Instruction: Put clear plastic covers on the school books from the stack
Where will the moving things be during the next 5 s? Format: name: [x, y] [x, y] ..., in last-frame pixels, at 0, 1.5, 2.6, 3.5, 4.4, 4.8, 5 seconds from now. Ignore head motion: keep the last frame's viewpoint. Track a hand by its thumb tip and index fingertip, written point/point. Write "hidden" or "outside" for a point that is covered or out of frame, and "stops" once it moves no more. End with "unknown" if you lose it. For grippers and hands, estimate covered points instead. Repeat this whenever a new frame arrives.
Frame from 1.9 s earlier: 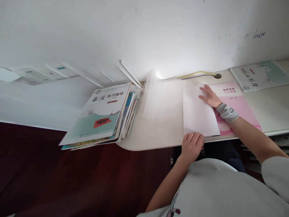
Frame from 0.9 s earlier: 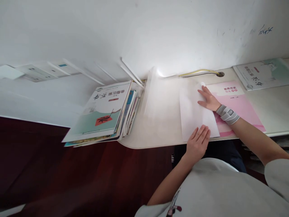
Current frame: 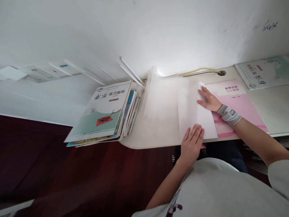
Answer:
pink history workbook: [217, 111] [216, 111] [214, 111] [213, 112] [223, 110] [234, 105] [238, 107]
clear plastic book cover: [195, 111] [194, 112] [190, 112] [189, 114] [188, 99] [229, 100] [237, 105]
left hand: [198, 139]/[205, 131] [198, 140]/[204, 133] [201, 138]/[206, 130] [167, 133]/[162, 129] [165, 115]/[185, 109] unknown
right hand: [197, 102]/[198, 90] [197, 103]/[197, 91] [195, 104]/[199, 93] [195, 106]/[196, 92] [215, 138]/[217, 121] [228, 132]/[221, 127] [242, 136]/[241, 129]

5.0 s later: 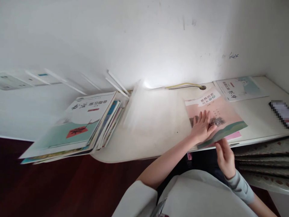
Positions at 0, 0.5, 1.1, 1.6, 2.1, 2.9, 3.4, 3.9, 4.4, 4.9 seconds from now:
pink history workbook: [214, 118] [211, 121] [210, 140] [211, 139] [209, 126] [210, 125] [210, 125] [208, 125] [206, 125] [206, 124]
clear plastic book cover: [212, 116] [212, 120] [210, 137] [211, 137] [209, 124] [210, 123] [210, 124] [208, 123] [206, 123] [206, 122]
left hand: [215, 127]/[210, 112] [197, 103]/[192, 95] [186, 115]/[182, 116] [185, 112]/[185, 113] [188, 109]/[189, 103] [207, 124]/[205, 113] [200, 115]/[198, 108] [192, 112]/[186, 107] [184, 110]/[181, 108] [183, 106]/[179, 98]
right hand: [217, 145]/[216, 138] [232, 140]/[234, 130] [238, 123]/[237, 120] [234, 115]/[232, 115] [226, 103]/[224, 103] [197, 116]/[198, 109] [202, 115]/[203, 108] [221, 112]/[224, 105] [213, 112]/[214, 107] [202, 108]/[202, 102]

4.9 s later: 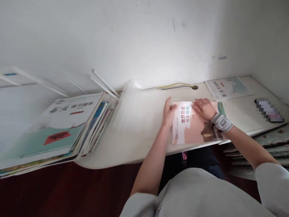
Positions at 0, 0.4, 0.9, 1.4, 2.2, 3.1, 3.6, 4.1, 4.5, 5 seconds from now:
pink history workbook: [199, 122] [200, 123] [201, 122] [201, 121] [201, 124] [202, 124] [204, 127] [204, 128] [198, 103] [200, 99]
clear plastic book cover: [199, 121] [200, 120] [201, 119] [202, 118] [201, 122] [202, 122] [204, 124] [204, 125] [198, 100] [200, 96]
left hand: [176, 106]/[171, 98] [180, 104]/[179, 102] [177, 102]/[175, 105] [176, 102]/[174, 105] [176, 109]/[173, 101] [177, 111]/[174, 110] [181, 112]/[181, 105] [185, 114]/[182, 111] [179, 92]/[177, 89] [176, 87]/[175, 78]
right hand: [195, 107]/[195, 101] [200, 103]/[196, 104] [220, 98]/[218, 98] [225, 92]/[225, 92] [217, 101]/[219, 103] [221, 107]/[222, 104] [222, 111]/[222, 104] [214, 111]/[220, 107] [215, 86]/[217, 85] [217, 77]/[217, 78]

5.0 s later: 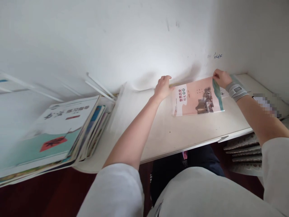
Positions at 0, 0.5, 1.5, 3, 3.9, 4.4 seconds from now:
pink history workbook: [197, 98] [197, 89] [200, 112] [191, 100] stops
clear plastic book cover: [197, 95] [198, 84] [204, 130] [191, 97] stops
left hand: [173, 87]/[171, 78] [177, 75]/[178, 76] [185, 154]/[190, 147] [167, 81]/[160, 70] [182, 109]/[180, 99] [180, 104]/[176, 97]
right hand: [213, 76]/[213, 77] [226, 66]/[226, 65] [229, 150]/[219, 146] [220, 86]/[214, 77] [191, 108]/[188, 101] [192, 112]/[189, 105]

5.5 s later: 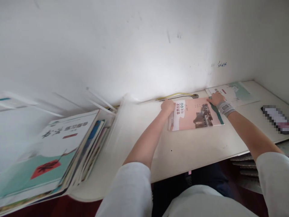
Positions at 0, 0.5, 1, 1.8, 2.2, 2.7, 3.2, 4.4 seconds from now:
pink history workbook: [195, 114] [195, 114] [195, 111] [197, 124] stops
clear plastic book cover: [195, 112] [195, 111] [196, 108] [201, 136] stops
left hand: [175, 103]/[172, 104] [172, 101]/[171, 100] [171, 99]/[170, 99] [177, 158]/[177, 160] [177, 153]/[174, 160] [179, 152]/[175, 157] [175, 155]/[192, 154] [188, 165]/[193, 158]

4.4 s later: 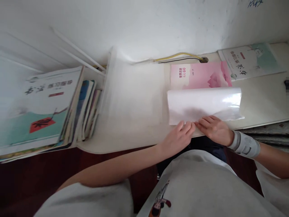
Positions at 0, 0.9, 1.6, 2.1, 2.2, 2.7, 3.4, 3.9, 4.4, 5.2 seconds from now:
left hand: [189, 133]/[194, 127] [167, 134]/[174, 127] [184, 128]/[187, 124] [190, 126]/[191, 125] [190, 124]/[190, 125] [186, 122]/[187, 123] [167, 122]/[170, 121] [183, 119]/[188, 120] stops
right hand: [201, 128]/[195, 124] [204, 128]/[196, 125] [201, 127]/[196, 124] [198, 124]/[198, 125] [198, 124]/[198, 125] [198, 121]/[198, 122] [199, 120]/[198, 122] [209, 119]/[208, 120] [246, 115]/[242, 115] [208, 118]/[209, 119]

